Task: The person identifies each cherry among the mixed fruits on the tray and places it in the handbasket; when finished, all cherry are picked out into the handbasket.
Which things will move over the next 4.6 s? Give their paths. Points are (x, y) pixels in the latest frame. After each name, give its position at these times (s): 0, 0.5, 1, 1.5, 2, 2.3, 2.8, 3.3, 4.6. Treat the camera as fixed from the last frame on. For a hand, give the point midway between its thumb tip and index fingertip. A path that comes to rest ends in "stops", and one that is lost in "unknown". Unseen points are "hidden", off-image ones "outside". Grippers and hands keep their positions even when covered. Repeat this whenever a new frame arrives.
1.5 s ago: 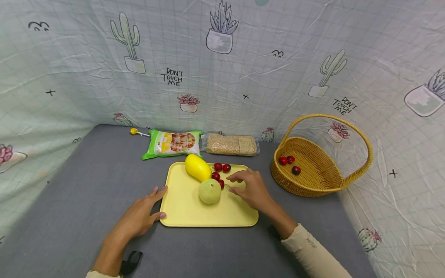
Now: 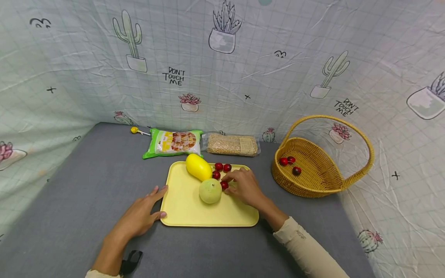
red cherry: (225, 185) (229, 182) (236, 179) (246, 176) (257, 171) (262, 168) (274, 164) (282, 161) (306, 162)
right hand: (221, 187) (227, 185) (234, 181) (244, 178) (255, 173) (261, 171) (272, 165) (283, 162) (305, 162)

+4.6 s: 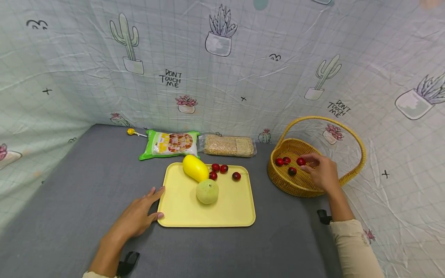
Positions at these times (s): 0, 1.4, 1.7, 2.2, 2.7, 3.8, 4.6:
right hand: (300, 162) (296, 164) (295, 164) (297, 164) (299, 159) (273, 161) (242, 172)

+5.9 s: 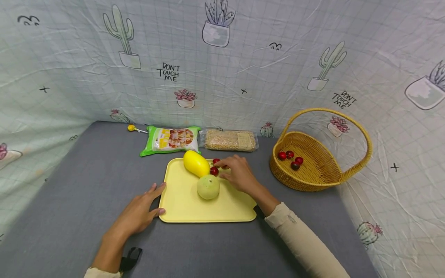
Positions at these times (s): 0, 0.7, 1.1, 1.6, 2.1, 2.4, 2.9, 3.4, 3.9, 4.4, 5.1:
red cherry: (214, 171) (216, 171) (219, 171) (225, 168) (233, 166) (239, 164) (253, 161) (267, 159) (279, 160) (290, 159) (299, 158)
right hand: (215, 172) (213, 172) (217, 173) (223, 170) (230, 168) (236, 166) (250, 163) (265, 161) (277, 161) (288, 160) (298, 159)

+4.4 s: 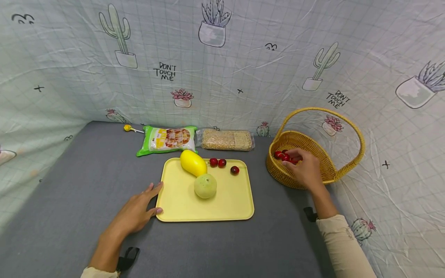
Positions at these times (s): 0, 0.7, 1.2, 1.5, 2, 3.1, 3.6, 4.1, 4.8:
red cherry: (286, 158) (295, 157) (300, 154) (302, 156) (303, 158) stops
right hand: (284, 159) (293, 157) (298, 155) (300, 156) (301, 158) (301, 155) (305, 147) (297, 144) (272, 151)

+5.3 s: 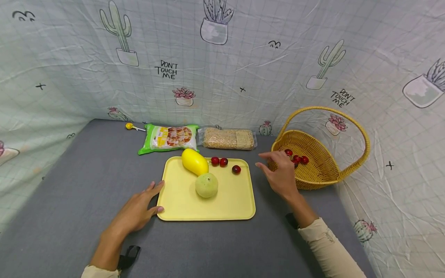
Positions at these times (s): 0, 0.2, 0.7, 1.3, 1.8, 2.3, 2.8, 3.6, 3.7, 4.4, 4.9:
dark red cherry: (236, 169) (236, 169) (236, 169) (236, 169) (237, 171) (238, 171) (242, 166) (256, 157) (258, 155) (276, 152) (287, 150)
right hand: (257, 160) (251, 164) (239, 172) (234, 171) (233, 173) (234, 173) (239, 168) (252, 158) (255, 157) (273, 153) (285, 150)

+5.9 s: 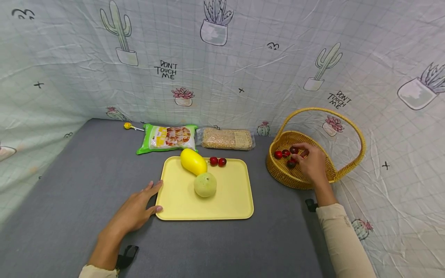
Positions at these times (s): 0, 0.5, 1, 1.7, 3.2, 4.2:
right hand: (292, 150) (295, 148) (296, 148) (297, 150) (299, 146) (285, 138)

